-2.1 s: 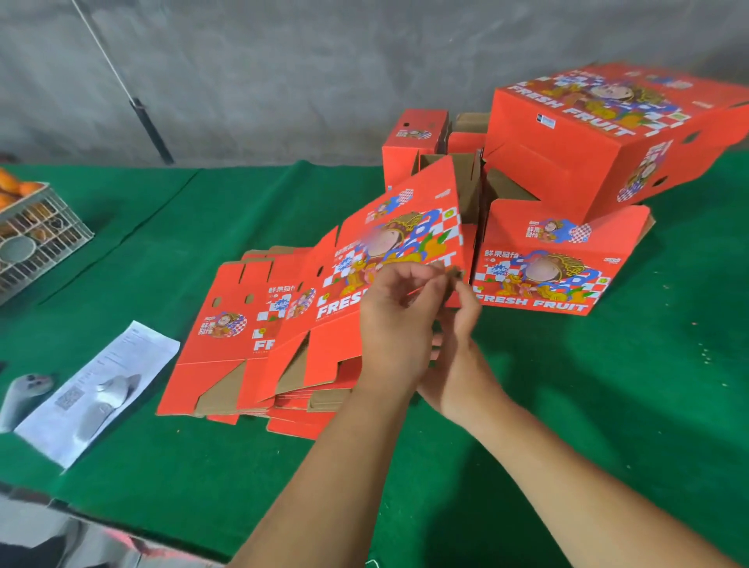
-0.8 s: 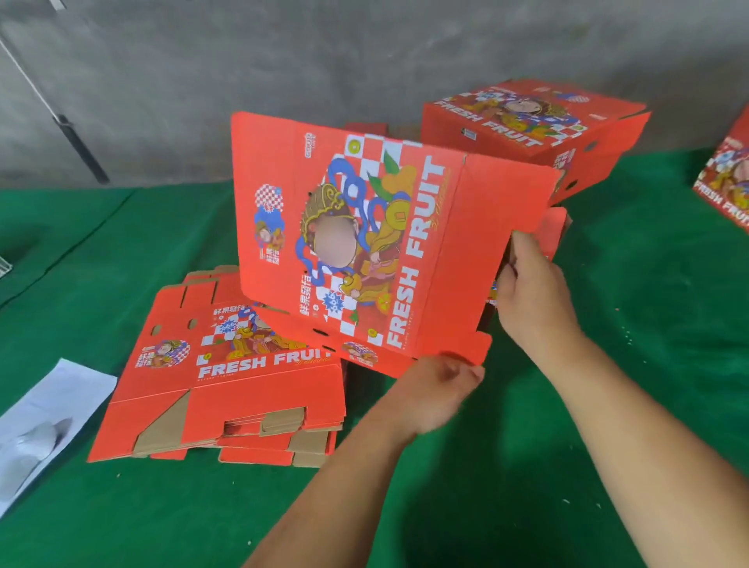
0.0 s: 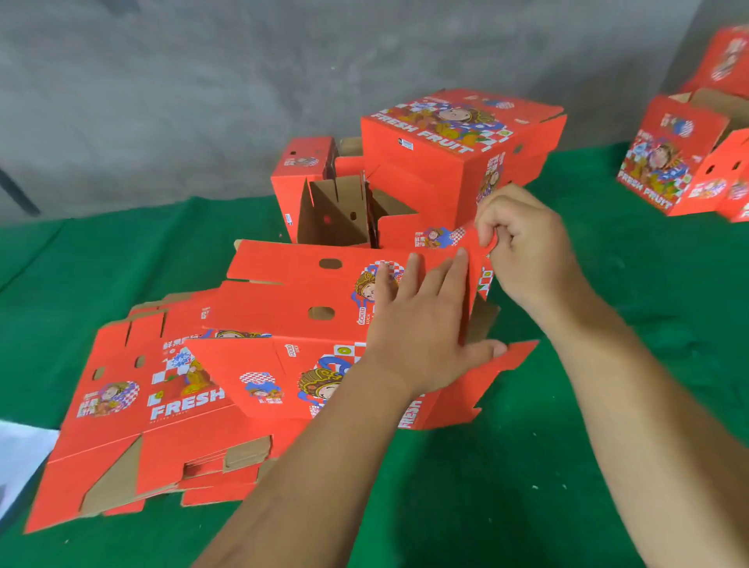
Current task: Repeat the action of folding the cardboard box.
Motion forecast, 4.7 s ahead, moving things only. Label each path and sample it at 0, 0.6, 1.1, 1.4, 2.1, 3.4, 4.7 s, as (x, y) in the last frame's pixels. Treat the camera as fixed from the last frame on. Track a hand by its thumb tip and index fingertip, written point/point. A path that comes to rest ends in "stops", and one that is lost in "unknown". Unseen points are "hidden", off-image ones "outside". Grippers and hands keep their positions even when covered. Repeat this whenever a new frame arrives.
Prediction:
red fresh fruit cardboard box: (351, 328) (458, 314) (482, 341) (438, 353) (449, 357) (439, 413) (453, 414)
left hand: (501, 341)/(459, 249) (528, 255)/(505, 196) (374, 319)/(378, 292) (312, 355)/(242, 344) (379, 335)/(353, 304) (303, 337)/(319, 341) (412, 367)/(356, 316)
right hand: (508, 241)/(483, 245) (540, 249)/(536, 177) (552, 354)/(504, 322) (534, 376)/(497, 323) (483, 355)/(529, 295) (488, 385)/(515, 370) (466, 352)/(484, 306)

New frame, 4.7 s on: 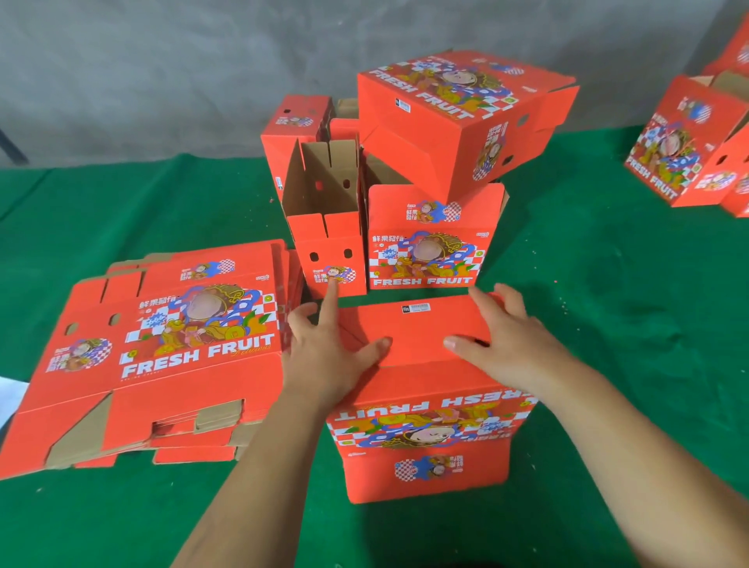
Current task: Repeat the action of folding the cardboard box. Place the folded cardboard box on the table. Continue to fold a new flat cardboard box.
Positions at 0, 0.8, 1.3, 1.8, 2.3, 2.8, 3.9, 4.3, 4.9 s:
red fresh fruit cardboard box: (424, 392) (450, 325) (459, 359) (567, 316) (581, 252) stops
red fresh fruit cardboard box: (158, 349) (158, 349) (158, 349) (158, 349) (158, 349) (143, 343) (208, 364) (249, 392) (292, 411)
left hand: (387, 342)/(335, 286) (365, 325)/(365, 296) (361, 368)/(360, 319) (449, 382)/(468, 365) (427, 388)/(439, 370) (272, 394)/(246, 354) (338, 306)/(346, 313) (333, 366)/(342, 300) (365, 339)/(347, 378)
right hand: (444, 331)/(468, 285) (531, 345)/(514, 308) (515, 354)/(522, 360) (566, 368)/(577, 398) (498, 339)/(504, 316) (280, 397)/(289, 368) (336, 354)/(363, 326) (393, 327)/(386, 327) (400, 320)/(419, 254)

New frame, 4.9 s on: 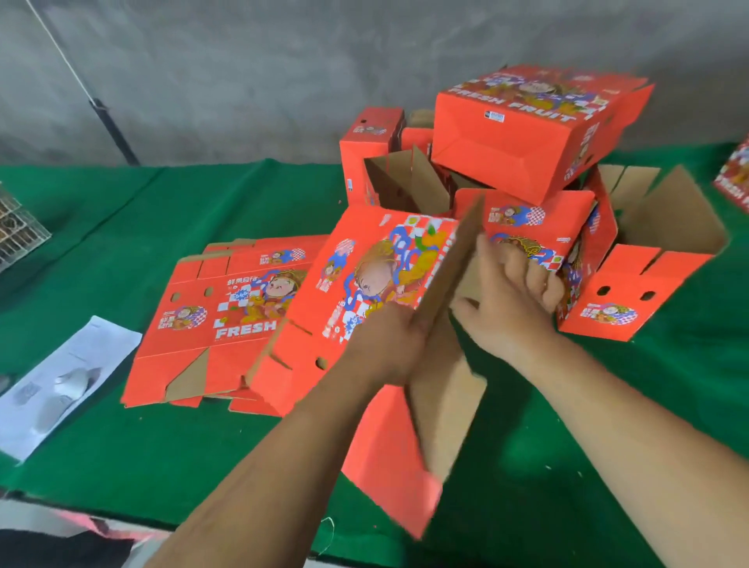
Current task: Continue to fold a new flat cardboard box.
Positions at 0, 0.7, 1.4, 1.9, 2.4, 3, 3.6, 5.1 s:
red fresh fruit cardboard box: (374, 340) (453, 283) (489, 314) (497, 316) (505, 318) (504, 313) (506, 321) (512, 313)
left hand: (426, 314)/(407, 346) (489, 316)/(503, 309) (382, 273)/(407, 297) unknown
right hand: (459, 302)/(481, 244) (559, 331)/(502, 286) (570, 334)/(546, 306) unknown

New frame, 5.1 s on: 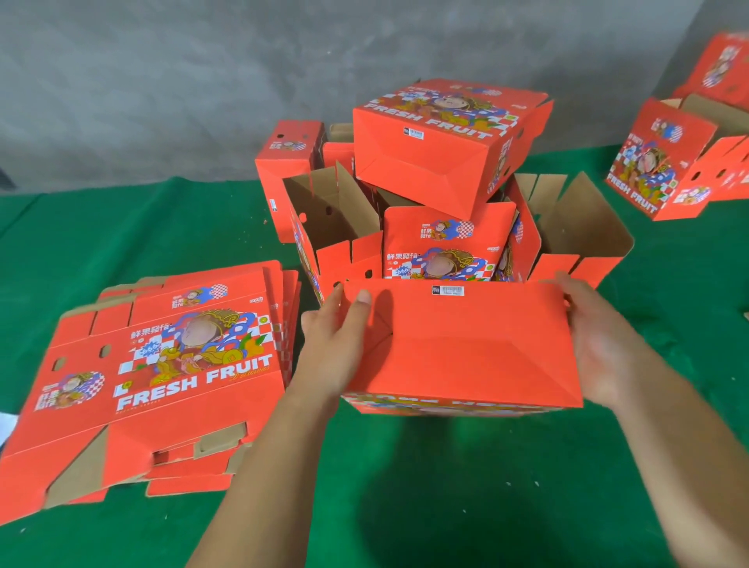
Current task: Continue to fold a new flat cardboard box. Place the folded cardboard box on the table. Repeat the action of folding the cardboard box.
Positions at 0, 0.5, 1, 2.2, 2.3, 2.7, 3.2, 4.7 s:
red fresh fruit cardboard box: (456, 345) (437, 299) (413, 157) (455, 84) stops
red fresh fruit cardboard box: (158, 381) (158, 381) (158, 381) (158, 381) (158, 381) (150, 374) (178, 386) (456, 399)
left hand: (364, 292)/(346, 277) (304, 288)/(328, 283) (341, 258)/(286, 195) (321, 340)/(312, 318) (310, 373)/(277, 343) (281, 384)/(294, 357) (303, 415)/(291, 375) (360, 262)/(385, 274)
right hand: (535, 272)/(514, 286) (536, 336)/(524, 281) (488, 245)/(507, 161) (338, 341)/(337, 317) (327, 364)/(328, 343) (304, 381)/(310, 353) (320, 401)/(325, 368) (429, 332)/(425, 257)

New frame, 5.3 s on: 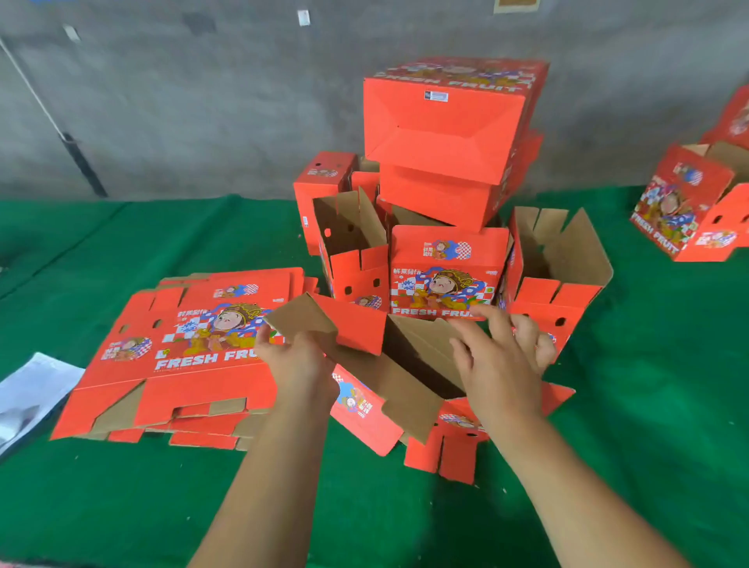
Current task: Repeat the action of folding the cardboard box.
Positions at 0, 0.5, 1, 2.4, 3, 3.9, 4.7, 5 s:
red fresh fruit cardboard box: (404, 375) (448, 421) (447, 406) (409, 382) (401, 393) (401, 399) (399, 390) (416, 394)
left hand: (316, 338)/(273, 320) (345, 393)/(340, 389) (406, 433)/(390, 400) (291, 343)/(329, 348) (273, 364)/(316, 362) (281, 358)/(320, 359) (338, 361)/(331, 352) (354, 389)/(339, 349)
right hand: (455, 345)/(454, 329) (481, 331)/(473, 330) (441, 327)/(431, 317) (523, 379)/(539, 372) (463, 382)/(451, 358) (448, 458)/(466, 413) (471, 398)/(459, 415) (448, 415)/(485, 399)

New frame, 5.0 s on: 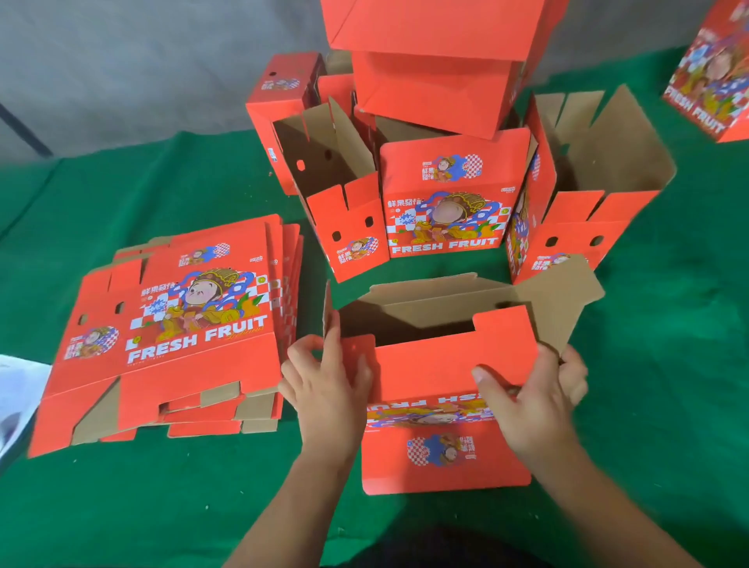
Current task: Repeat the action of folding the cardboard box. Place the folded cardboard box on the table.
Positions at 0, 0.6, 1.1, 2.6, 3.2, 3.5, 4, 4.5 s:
red fresh fruit cardboard box: (439, 369) (437, 368) (433, 354) (444, 369) (441, 335) (440, 310) (448, 257) (448, 257)
left hand: (361, 361)/(335, 318) (340, 374)/(342, 321) (376, 338)/(342, 291) (337, 315)/(372, 335) (378, 344)/(353, 320) (373, 344)/(355, 326) (352, 345)/(337, 322) (278, 376)/(250, 334)
right hand: (477, 378)/(519, 353) (448, 379)/(438, 320) (461, 342)/(464, 287) (487, 265)/(494, 271) (520, 355)/(512, 295) (514, 341)/(512, 323) (465, 332)/(519, 291) (383, 354)/(388, 313)

